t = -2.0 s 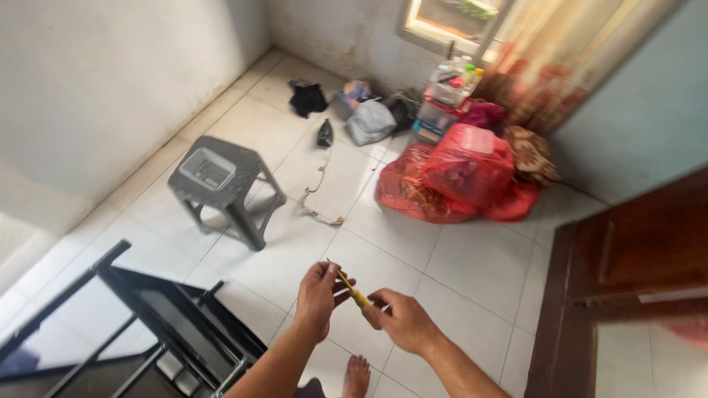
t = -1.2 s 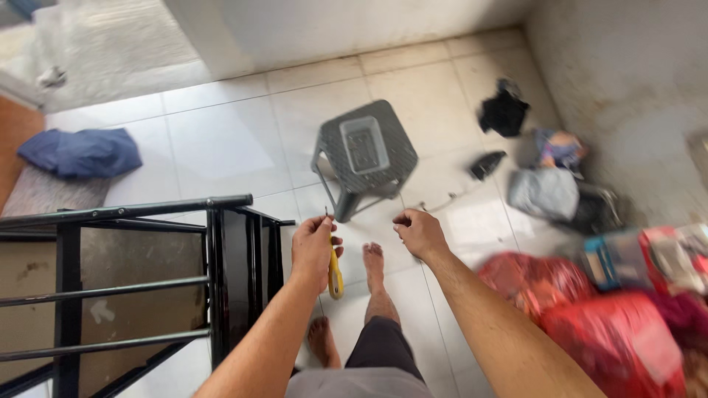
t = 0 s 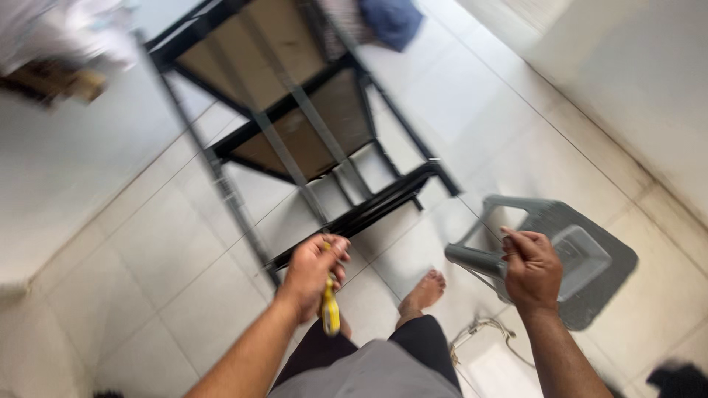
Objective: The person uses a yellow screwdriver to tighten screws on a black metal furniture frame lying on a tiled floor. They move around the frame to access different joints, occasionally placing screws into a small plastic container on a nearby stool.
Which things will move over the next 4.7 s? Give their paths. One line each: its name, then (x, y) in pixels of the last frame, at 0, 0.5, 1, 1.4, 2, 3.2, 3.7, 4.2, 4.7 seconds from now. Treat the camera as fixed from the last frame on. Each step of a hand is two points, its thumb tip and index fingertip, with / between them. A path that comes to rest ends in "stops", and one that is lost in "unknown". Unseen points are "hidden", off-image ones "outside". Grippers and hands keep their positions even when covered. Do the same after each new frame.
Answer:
yellow-handled screwdriver: (330, 301) (248, 336) (231, 326) (218, 319) (208, 288) (200, 253) (291, 222) (387, 188) hidden
small metal hex key: (506, 233) (248, 273) (253, 268) hidden hidden (256, 273) (368, 231) (448, 144) (443, 149)
left hand: (341, 245)/(344, 249) (250, 283)/(252, 283) (252, 273)/(251, 271) (252, 270)/(253, 272) (250, 265)/(256, 268) (250, 257)/(253, 260) (360, 230)/(355, 232) (446, 151)/(443, 150) (441, 148)/(439, 152)
right hand: (504, 239)/(501, 230) (250, 272)/(252, 267) (255, 266)/(261, 261) (256, 264)/(264, 263) (264, 265)/(269, 262) (257, 272)/(260, 266) (370, 232)/(375, 230) (452, 146)/(457, 145) (447, 145)/(453, 145)

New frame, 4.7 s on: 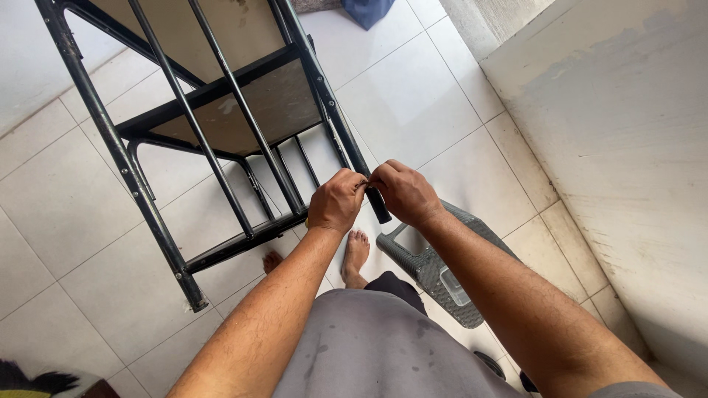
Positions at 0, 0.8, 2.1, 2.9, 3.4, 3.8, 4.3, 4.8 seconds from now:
yellow-handled screwdriver: hidden hidden (265, 197) (318, 238) (313, 227) (309, 218) (306, 178) (312, 158)
small metal hex key: (368, 184) (371, 181) (382, 186) (364, 190) (368, 194) (374, 190) (374, 197) (371, 198)
left hand: (367, 184)/(364, 185) (361, 179)/(363, 188) (340, 172)/(335, 169) (371, 192)/(360, 196) (369, 193)/(361, 192) (360, 186)/(361, 190) (363, 183)/(361, 187) (368, 180)/(362, 184)
right hand: (373, 181)/(378, 181) (372, 185)/(382, 186) (382, 188)/(387, 193) (373, 179)/(363, 184) (374, 182)/(372, 185) (376, 189)/(378, 186) (380, 190)/(379, 191) (376, 188)/(377, 193)

